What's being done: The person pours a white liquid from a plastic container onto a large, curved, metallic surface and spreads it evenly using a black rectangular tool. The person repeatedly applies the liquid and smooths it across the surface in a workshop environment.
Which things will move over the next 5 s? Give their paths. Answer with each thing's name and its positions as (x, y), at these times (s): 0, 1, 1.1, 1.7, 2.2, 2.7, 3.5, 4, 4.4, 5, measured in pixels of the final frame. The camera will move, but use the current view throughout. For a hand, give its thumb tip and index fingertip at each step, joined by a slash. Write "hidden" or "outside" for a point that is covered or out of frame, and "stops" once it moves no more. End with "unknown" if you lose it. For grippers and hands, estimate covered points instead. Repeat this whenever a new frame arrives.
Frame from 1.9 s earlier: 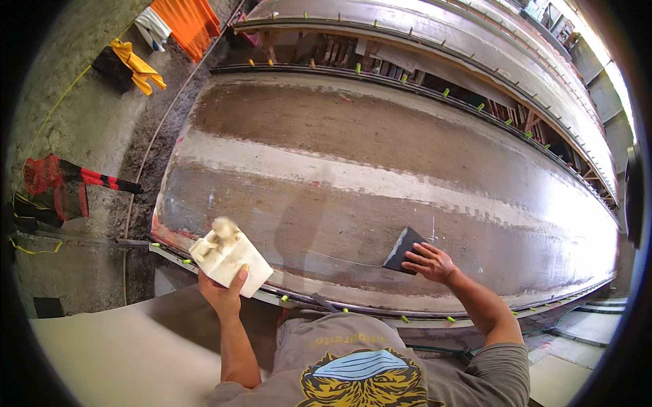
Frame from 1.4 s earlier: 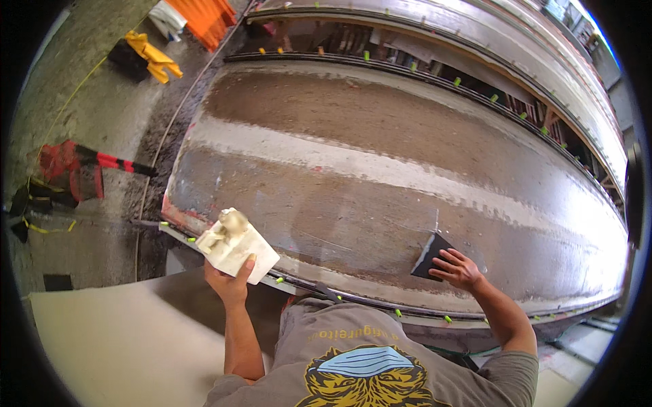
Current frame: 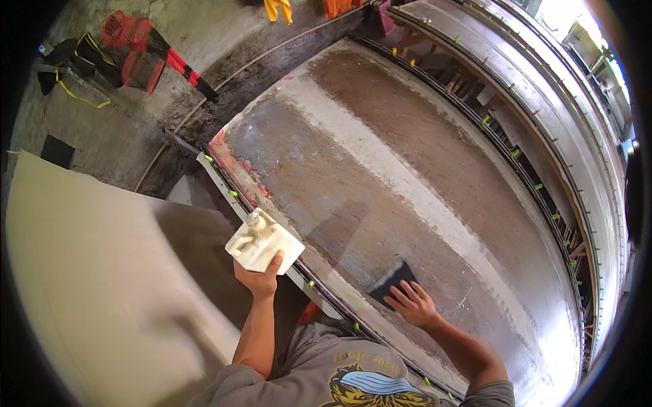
white plastic jug: (264, 242) (295, 243) (297, 244) (344, 268) (383, 279) (410, 296) (421, 329) (397, 337) (379, 325) (373, 298)
black rectangular squeegee: (393, 285) (332, 168) (353, 188) (462, 309) (410, 304) (441, 335) (451, 346) (409, 305) (419, 316) (414, 305)
left hand: (279, 253)/(248, 236) (308, 256)/(283, 241) (311, 258)/(283, 241) (354, 285)/(331, 257) (390, 300)/(376, 269) (414, 315)/(403, 286) (425, 343)/(414, 320) (402, 351)/(390, 326) (386, 343)/(372, 317) (375, 319)/(364, 288)
right hand: (399, 305)/(388, 298) (343, 183)/(327, 176) (366, 205)/(349, 197) (465, 326)/(456, 320) (413, 325)/(403, 316) (438, 353)/(433, 345) (447, 362)/(442, 356) (404, 327)/(399, 315) (418, 336)/(411, 327) (417, 326)/(409, 316)

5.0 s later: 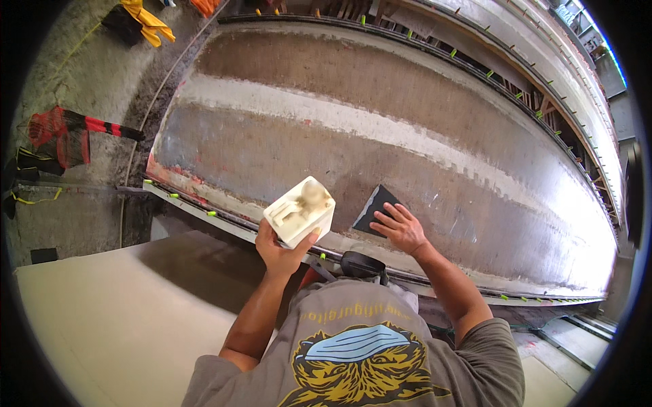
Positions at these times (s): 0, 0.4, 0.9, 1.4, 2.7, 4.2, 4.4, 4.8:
white plastic jug: (301, 213) (280, 223) (281, 224) (305, 221) (358, 196) (370, 211) (365, 211) (364, 206)
black rectangular squeegee: (377, 212) (443, 232) (418, 232) (410, 233) (417, 208) (437, 210) (390, 207) (446, 182)
left hand: (314, 232)/(287, 207) (296, 238)/(268, 217) (298, 236)/(270, 216) (319, 236)/(294, 213) (366, 214)/(349, 188) (375, 232)/(362, 203) (372, 232)/(357, 202) (370, 227)/(356, 198)
right hand: (393, 232)/(378, 225) (446, 246)/(434, 241) (429, 251)/(414, 246) (426, 255)/(408, 248) (417, 211)/(433, 194) (438, 210)/(452, 192) (392, 206)/(398, 182) (443, 179)/(459, 165)

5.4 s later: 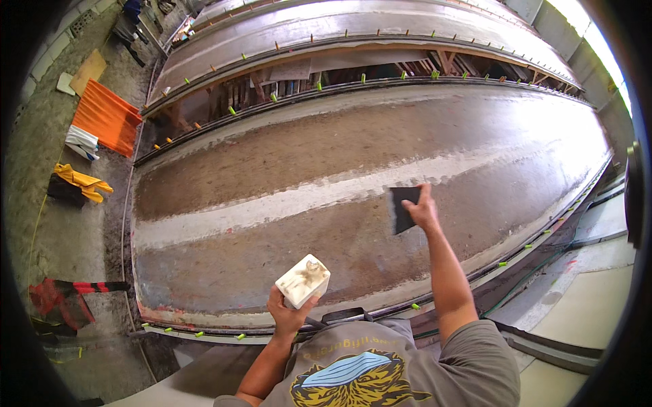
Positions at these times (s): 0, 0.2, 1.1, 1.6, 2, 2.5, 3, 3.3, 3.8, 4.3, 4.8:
white plastic jug: (304, 281) (305, 278) (315, 277) (307, 278) (304, 277) (311, 278) (319, 280) (323, 276) (331, 268) (327, 271) (324, 276)
black rectangular squeegee: (405, 209) (367, 234) (436, 243) (425, 252) (346, 273) (349, 275) (419, 242) (431, 233) (389, 222) (385, 220) (398, 225)
left hand: (316, 296)/(293, 277) (318, 295)/(295, 275) (325, 293)/(305, 275) (317, 294)/(295, 276) (317, 293)/(295, 275) (321, 294)/(300, 275) (330, 295)/(309, 279) (333, 293)/(314, 272) (339, 285)/(320, 268) (335, 288)/(316, 271) (333, 293)/(313, 276)
right hand: (402, 203)/(415, 189) (375, 227)/(388, 209) (431, 240)/(445, 224) (420, 247)/(435, 232) (354, 269)/(368, 252) (355, 272)/(371, 252) (420, 240)/(433, 222) (434, 230)/(446, 214) (395, 215)/(407, 199) (388, 213)/(402, 197) (403, 217)/(418, 204)

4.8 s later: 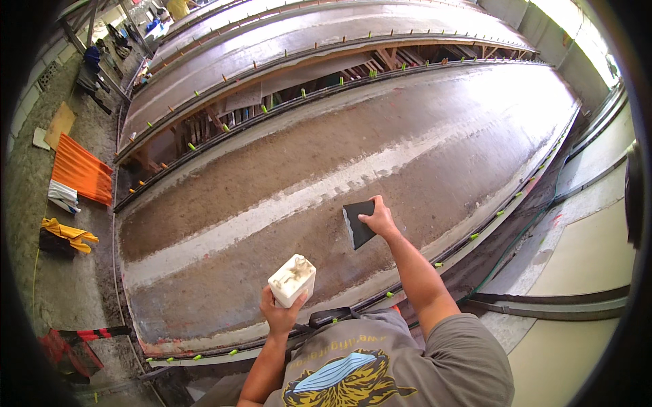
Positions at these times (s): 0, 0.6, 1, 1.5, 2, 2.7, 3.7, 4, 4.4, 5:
white plastic jug: (292, 281) (291, 292) (283, 295) (284, 290) (296, 285) (328, 273) (351, 267) (331, 302) (294, 325) (291, 341)
black rectangular squeegee: (361, 223) (382, 223) (389, 218) (391, 219) (395, 218) (405, 219) (381, 246) (390, 222) (368, 235) (228, 292)
left hand: (304, 294)/(282, 282) (302, 306)/(280, 295) (294, 309)/(271, 298) (298, 302)/(273, 293) (311, 296)/(284, 289) (344, 277)/(320, 277) (368, 272)/(345, 278) (347, 297)/(324, 309) (308, 321)/(291, 332) (303, 338)/(290, 350)
right hand: (364, 214)/(376, 199) (383, 218)/(395, 204) (389, 213)/(401, 198) (390, 215)/(399, 199) (397, 213)/(404, 197) (405, 215)/(411, 199) (384, 242)/(377, 224) (387, 214)/(381, 205) (383, 227)/(363, 227) (233, 279)/(220, 287)

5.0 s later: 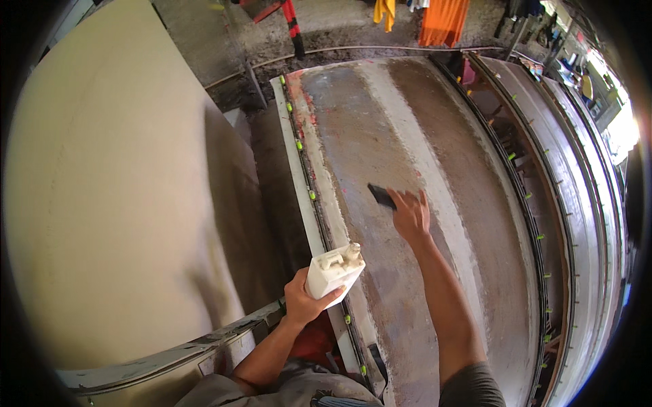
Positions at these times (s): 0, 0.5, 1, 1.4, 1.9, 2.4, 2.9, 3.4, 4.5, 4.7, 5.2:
white plastic jug: (335, 274) (328, 277) (324, 287) (320, 284) (324, 291) (336, 313) (335, 316) (351, 332) (391, 366) (396, 371) (429, 394)
black rectangular squeegee: (385, 197) (357, 207) (360, 240) (369, 238) (378, 276) (387, 295) (382, 267) (400, 310) (419, 378) (424, 387) outside
left hand: (340, 289)/(322, 269) (336, 294)/(317, 274) (333, 302)/(314, 282) (329, 299)/(309, 280) (334, 306)/(314, 285) (342, 328)/(325, 309) (343, 330)/(324, 311) (357, 346)/(341, 325) (392, 378)/(384, 358) (396, 383)/(390, 364) (419, 404)/(427, 388)
right hand: (400, 206)/(392, 190) (365, 219)/(356, 203) (361, 245)/(359, 226) (377, 242)/(370, 224) (385, 280)/(372, 265) (392, 298)/(378, 283) (380, 272)/(374, 255) (393, 308)/(385, 290) (411, 371)/(404, 358) (418, 381)/(411, 370) (423, 403)/(422, 392)

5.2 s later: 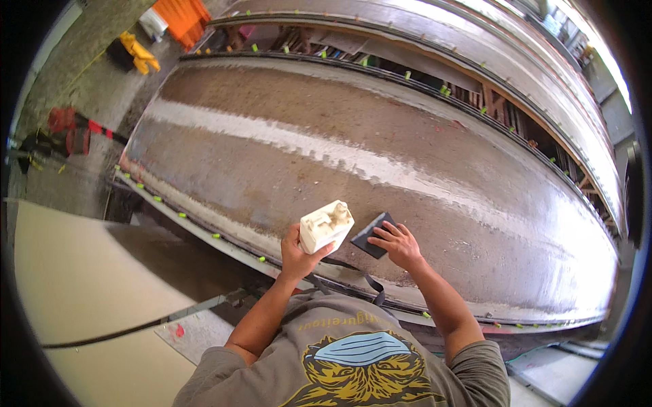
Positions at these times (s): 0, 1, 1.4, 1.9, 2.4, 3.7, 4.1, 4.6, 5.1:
white plastic jug: (326, 228) (364, 239) (360, 234) (357, 218) (324, 233) (339, 241) (327, 256) (332, 256) (321, 250)
black rectangular squeegee: (375, 235) (406, 242) (406, 241) (405, 199) (421, 224) (442, 240) (450, 248) (451, 252) (450, 254)
left hand: (330, 244)/(315, 225) (362, 256)/(357, 233) (362, 250)/(353, 228) (363, 233)/(350, 208) (338, 244)/(316, 224) (349, 249)/(326, 238) (337, 262)/(309, 249) (342, 259)/(313, 253) (330, 251)/(303, 249)
right hand: (391, 246)/(369, 237) (410, 338)/(412, 337) (388, 251)/(413, 246) (391, 221)/(390, 205) (414, 247)/(401, 235) (440, 248)/(428, 239) (446, 252)/(440, 242) stops

